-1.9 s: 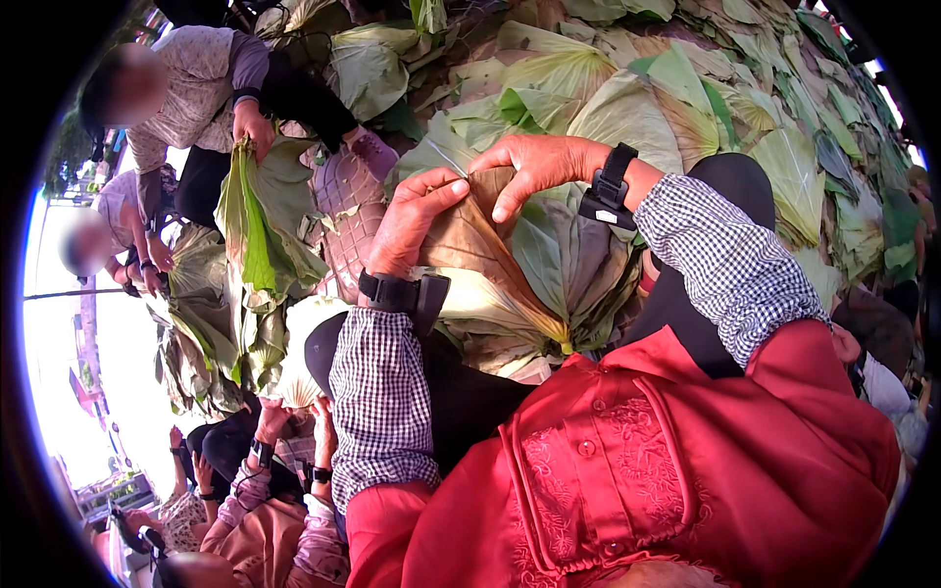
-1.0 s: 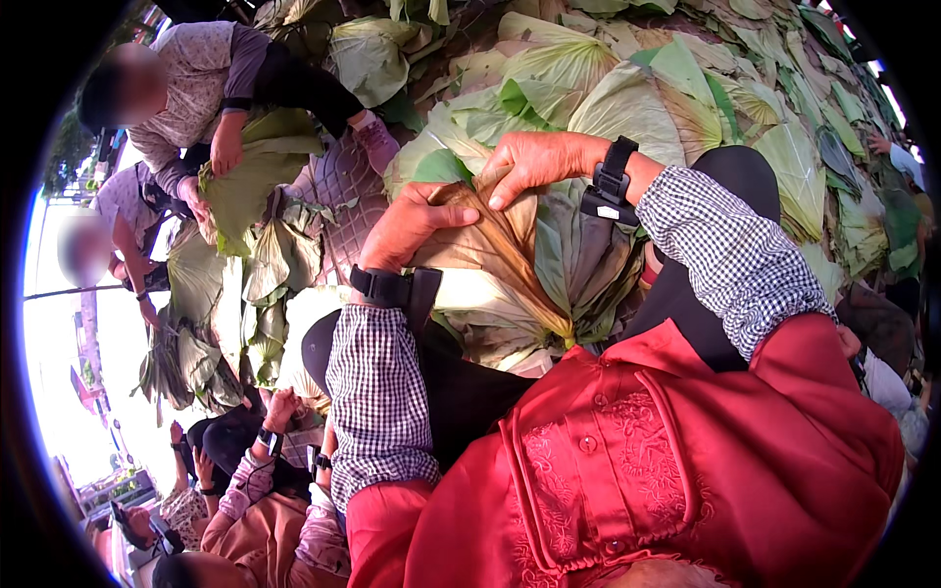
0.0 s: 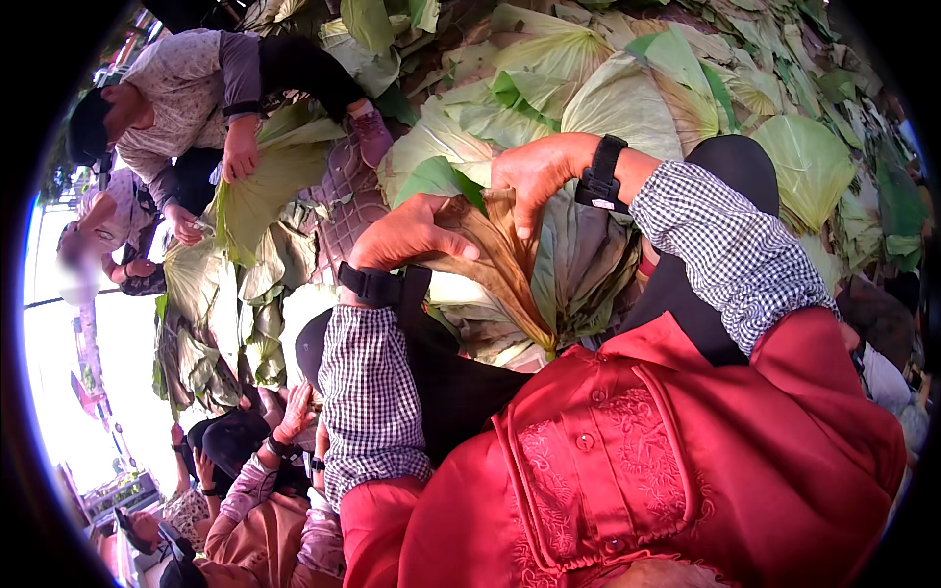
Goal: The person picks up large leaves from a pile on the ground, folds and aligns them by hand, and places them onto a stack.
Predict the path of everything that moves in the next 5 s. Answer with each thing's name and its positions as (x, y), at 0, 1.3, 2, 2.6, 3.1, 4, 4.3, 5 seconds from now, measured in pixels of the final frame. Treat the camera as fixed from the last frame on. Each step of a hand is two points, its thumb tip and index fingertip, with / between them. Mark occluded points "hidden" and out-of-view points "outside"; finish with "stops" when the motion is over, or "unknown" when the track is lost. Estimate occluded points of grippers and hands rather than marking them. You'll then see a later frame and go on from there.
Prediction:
large yellow-green lotus leaf with brown patch: (497, 262) (508, 251) (489, 260) (522, 282) (536, 286) (523, 282) (519, 281) (518, 289)
left hand: (477, 245)/(485, 215) (484, 195)/(491, 184) (461, 191)/(469, 181) (475, 206)/(480, 199) (536, 243)/(532, 205) (497, 240)/(492, 240) (498, 241)/(495, 241) (490, 233)/(486, 234)
right hand: (527, 235)/(511, 217) (550, 212)/(544, 201) (549, 250)/(540, 236) (559, 244)/(553, 240) (556, 238)/(552, 234) (555, 225)/(560, 220) (553, 233)/(531, 208) (538, 277)/(529, 259)

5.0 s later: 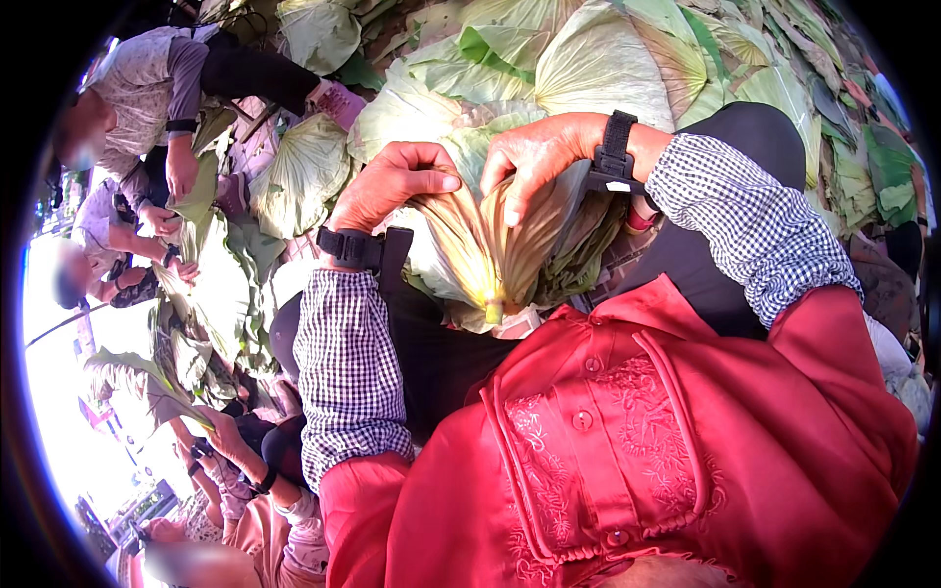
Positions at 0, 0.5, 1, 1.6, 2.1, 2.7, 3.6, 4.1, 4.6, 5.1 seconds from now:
large yellow-green lotus leaf with brown patch: (493, 238) (494, 239) (490, 236) (519, 226) (510, 215) (488, 257) (446, 142) (425, 132) (425, 76) (428, 71)
left hand: (456, 179)/(453, 182) (453, 173)/(448, 177) (447, 166)/(444, 170) (488, 230)/(501, 170) (502, 216)/(498, 180) (505, 234)/(518, 201) (368, 116)/(361, 115) (341, 120)/(384, 115) (289, 145)/(327, 111) (380, 159)/(396, 146)
right hand: (513, 223)/(503, 206) (521, 212)/(533, 190) (525, 224)/(518, 216) (525, 181)/(516, 176) (516, 145)/(506, 136) (522, 230)/(528, 201) (487, 68)/(525, 95) (558, 216)/(573, 205) (526, 19)/(513, 11) outside

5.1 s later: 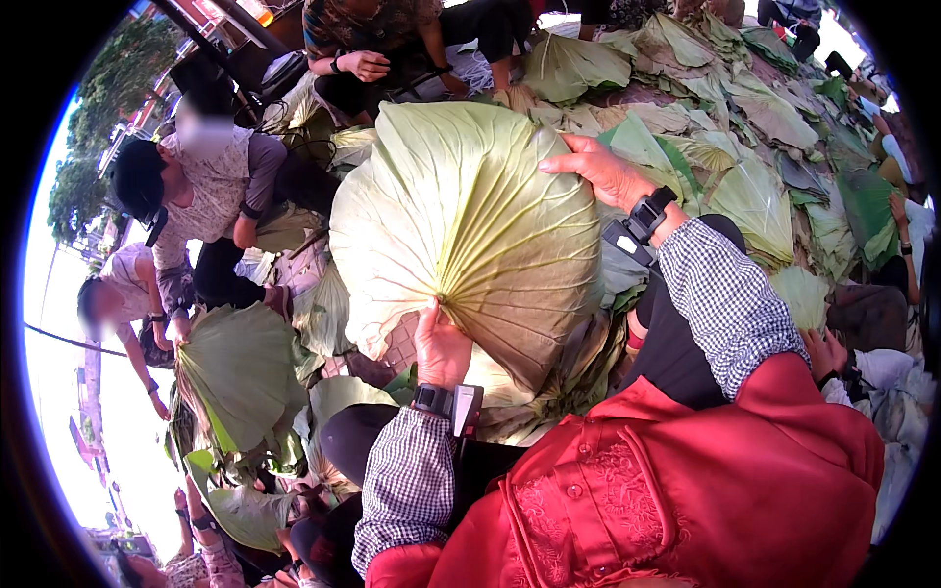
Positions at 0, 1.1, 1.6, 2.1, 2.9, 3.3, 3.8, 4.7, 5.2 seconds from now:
large yellow-green lotus leaf with brown patch: (468, 235) (527, 320) (523, 319) (532, 316) (528, 317) (528, 325) (527, 323) (537, 330) (533, 328)
left hand: (430, 302)/(441, 293) (492, 265)/(477, 244) (476, 277)/(477, 273) (483, 267)/(482, 270) (476, 268)/(477, 267) (490, 290)/(492, 280) (483, 281)/(485, 277) (502, 304)/(504, 296) (492, 292)/(495, 284)
right hand: (546, 162)/(530, 143) (501, 250)/(497, 243) (492, 267)/(486, 261) (488, 264)/(496, 263) (488, 265)/(487, 261) (497, 278)/(491, 269) (491, 267)/(484, 265) (509, 288)/(505, 284) (497, 280)/(490, 275)

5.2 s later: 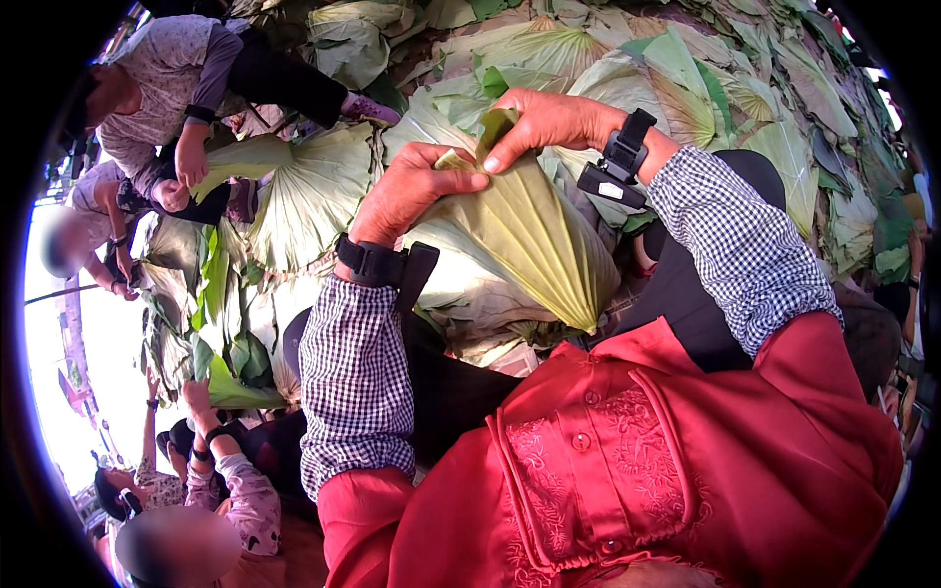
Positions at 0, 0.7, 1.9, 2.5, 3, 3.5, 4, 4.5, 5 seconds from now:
large yellow-green lotus leaf with brown patch: (529, 232) (527, 230) (532, 238) (531, 242) (534, 244) (537, 243) (537, 244) (547, 223) (551, 233)
left hand: (483, 180)/(488, 172) (483, 197)/(488, 179) (484, 221)/(477, 198) (473, 219)/(470, 196) (465, 218)/(451, 187) (456, 215)/(442, 187) (443, 204)/(435, 163) (519, 274)/(526, 243) (502, 286)/(504, 278)
right hand: (490, 166)/(483, 160) (486, 166)/(482, 160) (508, 168)/(506, 160) (540, 194)/(520, 174) (539, 183)/(531, 162) (542, 181)/(531, 163) (543, 172)/(533, 157) (544, 157)/(530, 143) (566, 148)/(548, 133)

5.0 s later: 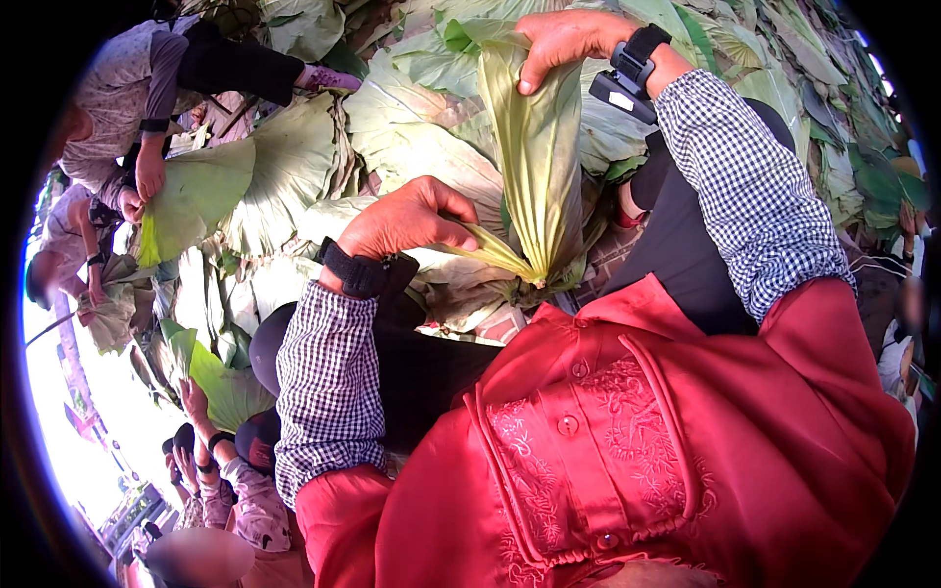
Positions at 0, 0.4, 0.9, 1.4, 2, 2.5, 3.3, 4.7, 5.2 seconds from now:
large yellow-green lotus leaf with brown patch: (522, 184) (461, 192) (471, 174) (485, 224) (502, 216) (502, 211) (487, 216) (506, 225) (505, 234)
left hand: (471, 248)/(473, 239) (439, 214)/(439, 209) (482, 212)/(481, 151) (515, 221)/(511, 193) (523, 210)/(524, 193) (511, 195)/(507, 174) (503, 195)/(485, 174) (498, 238)/(490, 226) (492, 256)/(494, 240)
right hand: (532, 88)/(512, 75) (511, 187)/(448, 185) (530, 204)/(517, 186) (537, 195)/(526, 180) (542, 187)/(532, 173) (532, 172)/(527, 167) (517, 178)/(520, 175) (492, 229)/(503, 230) (512, 245)/(506, 243)

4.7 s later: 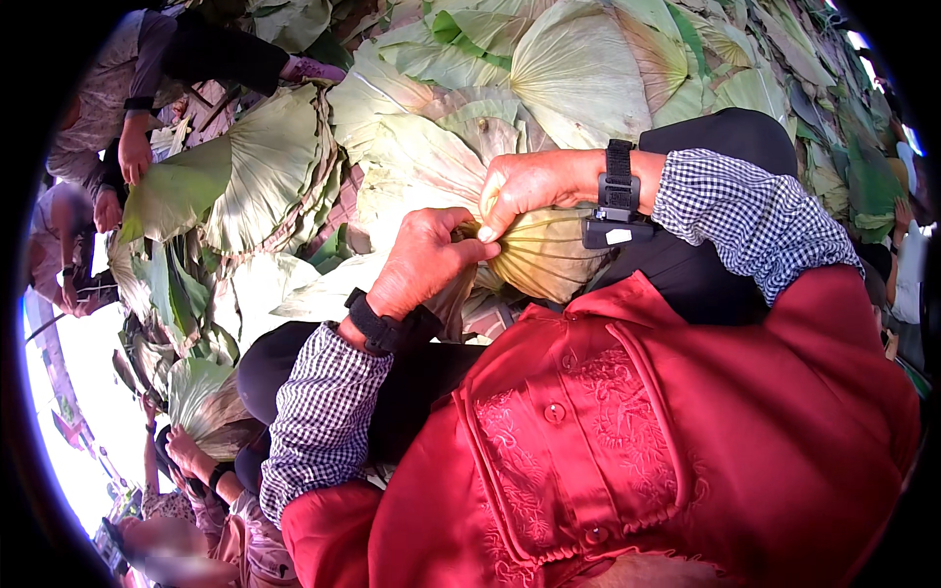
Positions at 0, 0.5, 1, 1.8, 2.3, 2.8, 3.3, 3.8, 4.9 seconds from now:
large yellow-green lotus leaf with brown patch: (500, 235) (499, 245) (500, 246) (509, 246) (496, 214) (369, 187) (315, 155) (352, 163) (443, 166)
torn pale green lotus leaf half: hidden hidden hidden hidden hidden outside (492, 45) (511, 103) (524, 88)
left hand: (491, 249)/(482, 235) (486, 268)/(488, 251) (489, 269)/(489, 249) (499, 258)/(493, 239) (475, 213)/(473, 199) (295, 117)/(287, 122) (237, 138)/(239, 134) (252, 162)/(247, 164) (495, 235)/(506, 247)
right hand: (487, 241)/(496, 241) (506, 257)/(499, 254) (499, 262)/(493, 257) (505, 258)/(505, 249) (492, 206)/(496, 190) outside outside (575, 67)/(578, 71) (558, 54)/(550, 20)

